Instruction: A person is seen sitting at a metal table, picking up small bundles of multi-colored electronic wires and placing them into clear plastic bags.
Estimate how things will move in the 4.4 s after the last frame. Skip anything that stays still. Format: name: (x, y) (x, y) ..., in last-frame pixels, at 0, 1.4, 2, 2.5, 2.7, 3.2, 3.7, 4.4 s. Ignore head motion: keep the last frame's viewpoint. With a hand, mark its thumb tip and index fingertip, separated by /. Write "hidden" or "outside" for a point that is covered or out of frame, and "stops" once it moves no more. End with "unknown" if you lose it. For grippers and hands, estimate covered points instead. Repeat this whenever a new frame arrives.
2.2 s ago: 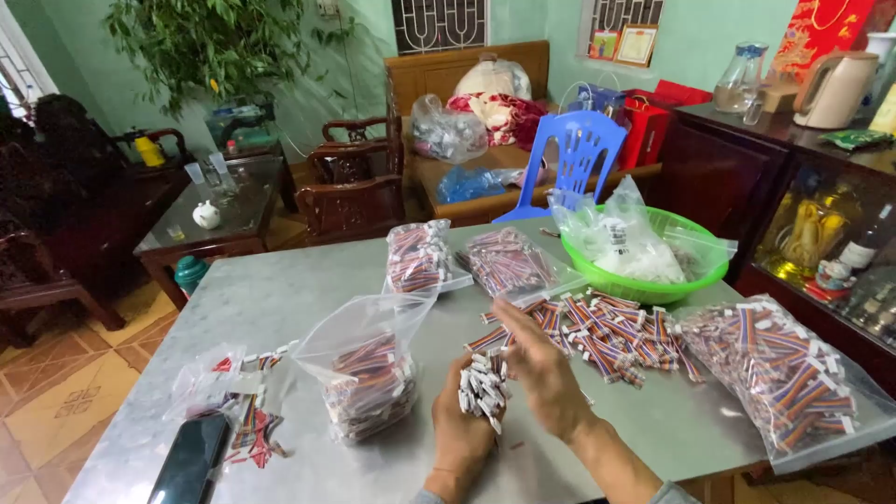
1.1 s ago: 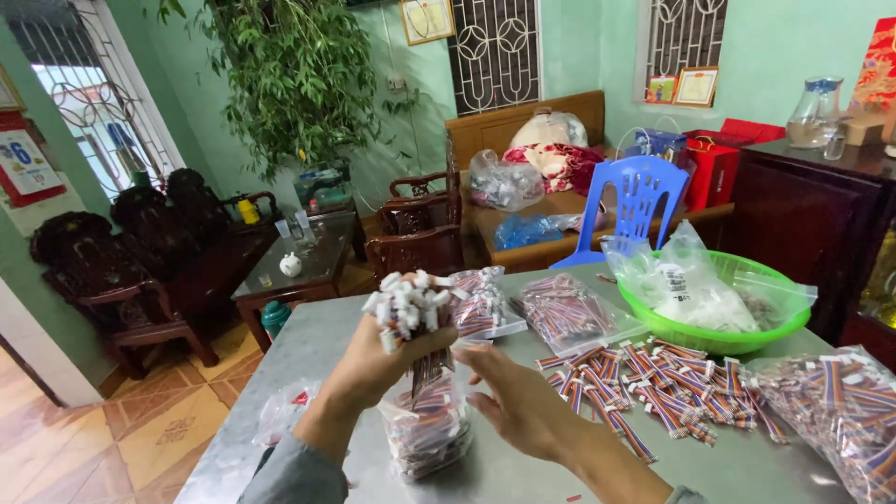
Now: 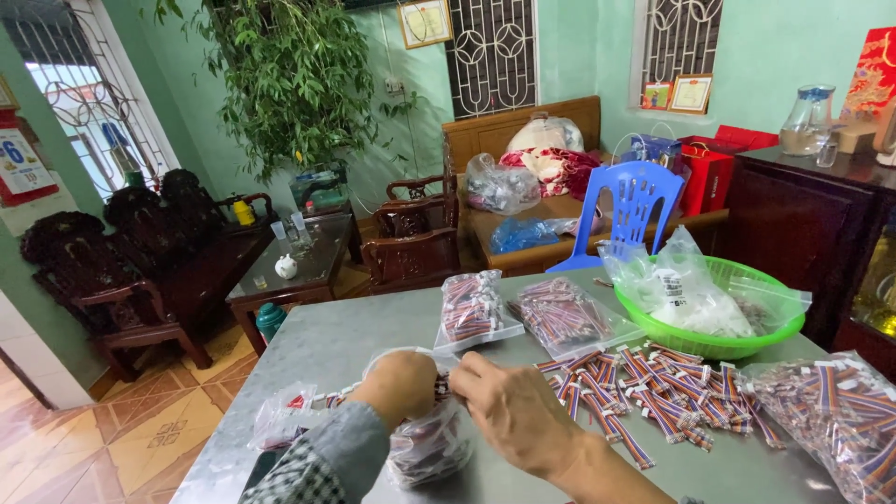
open clear zip bag of wires: (424, 431) (425, 417) (435, 402) stops
left hand: (425, 390)/(421, 390) (437, 378)/(439, 376) (407, 380)/(424, 390) (433, 356)/(438, 367) (435, 366)/(434, 380) (424, 374)/(446, 360) (463, 384)/(445, 386) (435, 372)/(431, 358)
right hand: (481, 393)/(467, 398) (422, 438)/(412, 433) (520, 448)/(513, 450) outside/(532, 500) stops

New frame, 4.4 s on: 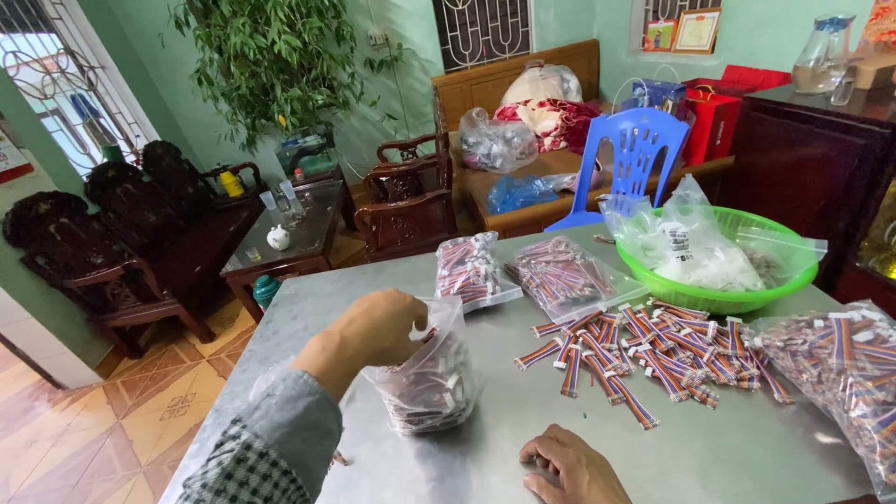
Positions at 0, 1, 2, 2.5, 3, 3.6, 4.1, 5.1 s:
bundle of multicolored wires: hidden hidden (580, 344) (547, 374) (535, 371) (555, 396) stops
left hand: (423, 344)/(419, 330) (436, 343)/(433, 356) (530, 464)/(520, 449) (520, 454)/(513, 428) (520, 462)/(508, 420) (516, 457)/(507, 422) (513, 454)/(509, 427) (514, 462)/(487, 398)
right hand: (529, 478)/(526, 465) (530, 477)/(526, 465) (556, 377)/(567, 352) (531, 362)/(536, 350) (497, 379)/(497, 371) (533, 340)/(527, 337) (514, 296)/(513, 300) (627, 431)/(636, 415)

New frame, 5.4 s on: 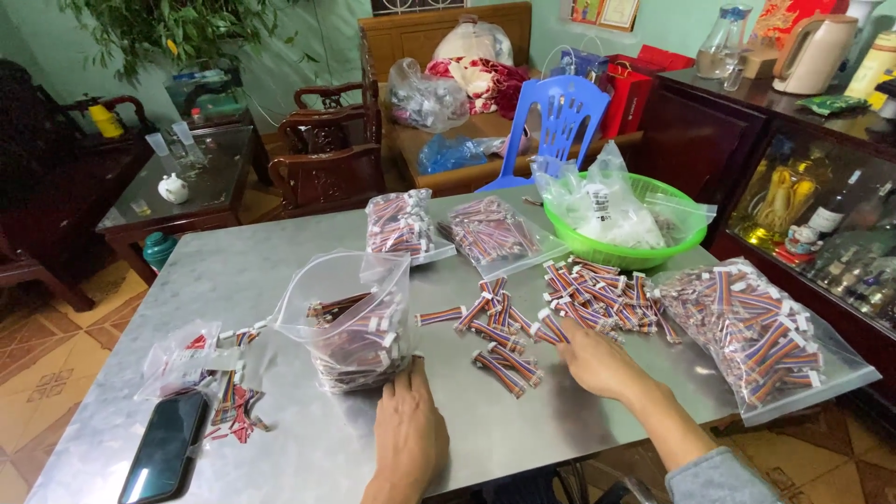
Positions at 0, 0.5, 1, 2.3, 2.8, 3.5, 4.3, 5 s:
bundle of multicolored wires: (501, 343) (495, 344) (472, 328) (448, 376) (436, 370) (452, 328) (454, 345) (437, 347)
left hand: (418, 406)/(417, 358) (416, 404)/(417, 397) (459, 394)/(456, 392) (445, 353)/(452, 368) (442, 349)/(447, 366) (458, 317)/(466, 328) (444, 310)/(471, 316) (459, 343)/(453, 352)
right hand: (563, 347)/(558, 322) (506, 372)/(518, 365) (481, 341)/(470, 334) (458, 313)/(514, 292) (504, 302)/(507, 302) (470, 326)/(462, 331) (551, 397)/(555, 394) (512, 293)/(510, 291)

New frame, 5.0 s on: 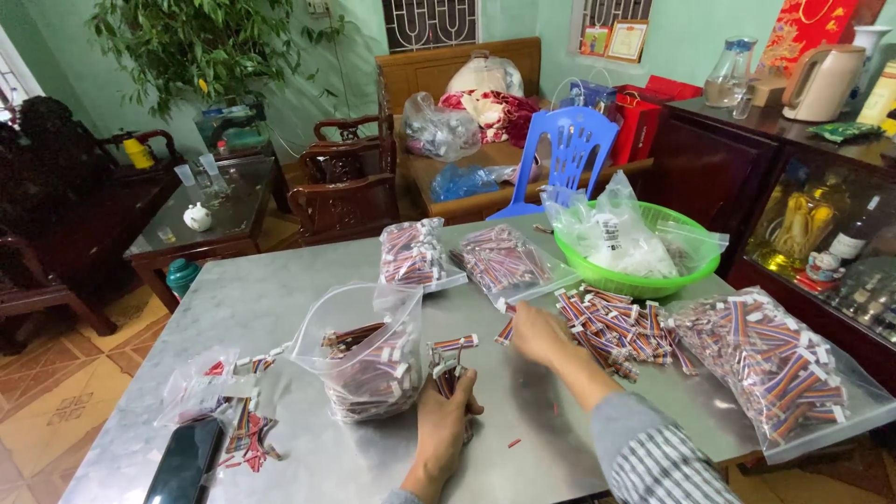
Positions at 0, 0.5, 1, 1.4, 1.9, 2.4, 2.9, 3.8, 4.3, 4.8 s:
bundle of multicolored wires: (448, 378) (446, 379) (465, 354) (478, 368) (464, 374) (462, 371) (476, 379) (340, 289) (394, 309) (386, 311)
left hand: (471, 373)/(465, 382) (477, 377)/(460, 383) (463, 378)/(453, 352) (490, 380)/(472, 371) (478, 371)/(476, 380) (499, 360)/(482, 370) (495, 390)/(491, 384) (368, 328)/(358, 309) (384, 333)/(389, 322) (368, 321)/(385, 310)
right hand: (524, 323)/(521, 321) (515, 325)/(515, 319) (479, 358)/(493, 360) (486, 379)/(505, 376) (522, 347)/(510, 350) (494, 397)/(468, 369) (471, 369)/(470, 313) (491, 376)/(490, 388) stops

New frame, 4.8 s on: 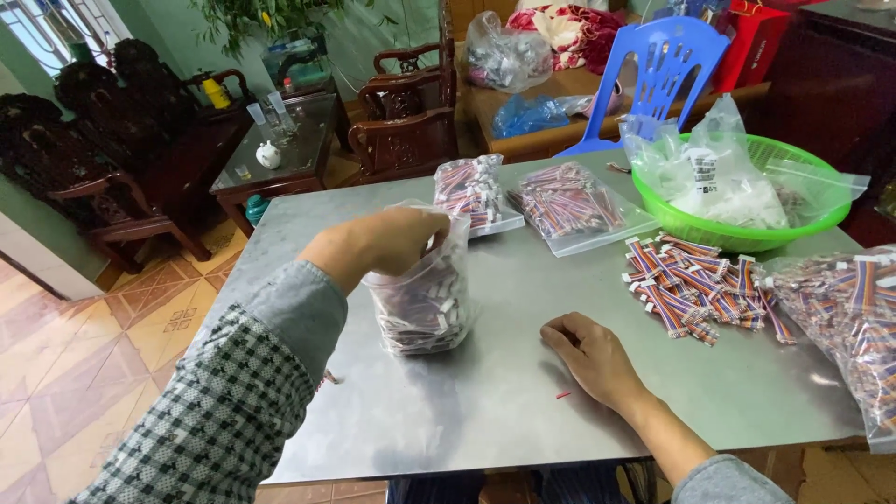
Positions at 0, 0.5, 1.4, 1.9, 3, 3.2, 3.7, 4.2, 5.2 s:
bundle of multicolored wires: hidden hidden hidden (631, 297) (589, 317) (581, 313) (587, 304) (565, 316) hidden
left hand: (413, 259)/(432, 249) (423, 254)/(440, 247) (450, 223)/(438, 227) (443, 307)/(418, 202) (535, 357)/(529, 339) (536, 359)/(533, 351) (535, 362)/(534, 353) (568, 359)/(552, 320) (516, 337)/(520, 328)
right hand: (543, 327)/(545, 332) (544, 330)/(543, 334) (617, 279)/(645, 251) (607, 316)/(613, 276) (609, 362)/(617, 309) (617, 338)/(620, 310) (673, 299)/(662, 298) (582, 332)/(576, 323) (490, 329)/(485, 295)

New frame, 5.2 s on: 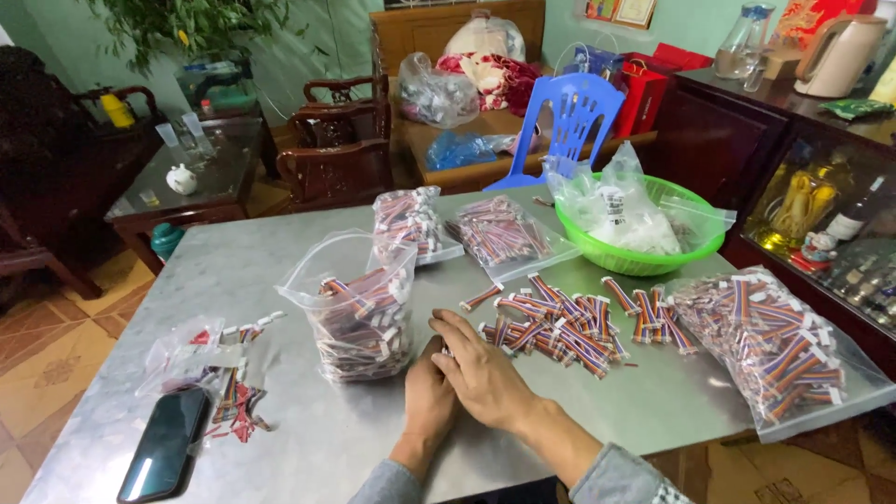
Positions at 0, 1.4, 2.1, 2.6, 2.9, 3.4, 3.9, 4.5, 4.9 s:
bundle of multicolored wires: hidden (426, 348) (433, 344) (437, 344) (442, 346) (429, 346) (449, 339) (432, 343) (436, 346)
left hand: (462, 361)/(465, 353) (440, 331)/(448, 350) (453, 337)/(452, 352) (458, 338)/(454, 352) (473, 344)/(470, 346) (455, 337)/(452, 338) (477, 350)/(461, 342) (457, 334)/(444, 321) (471, 344)/(459, 339)
right hand: (438, 355)/(432, 322) (457, 382)/(433, 337) (504, 344)/(509, 320) (534, 319)/(524, 319) (484, 328)/(482, 330) (476, 350)/(473, 365) (530, 317)/(524, 324) (482, 347)/(495, 346) (474, 366)/(453, 349)

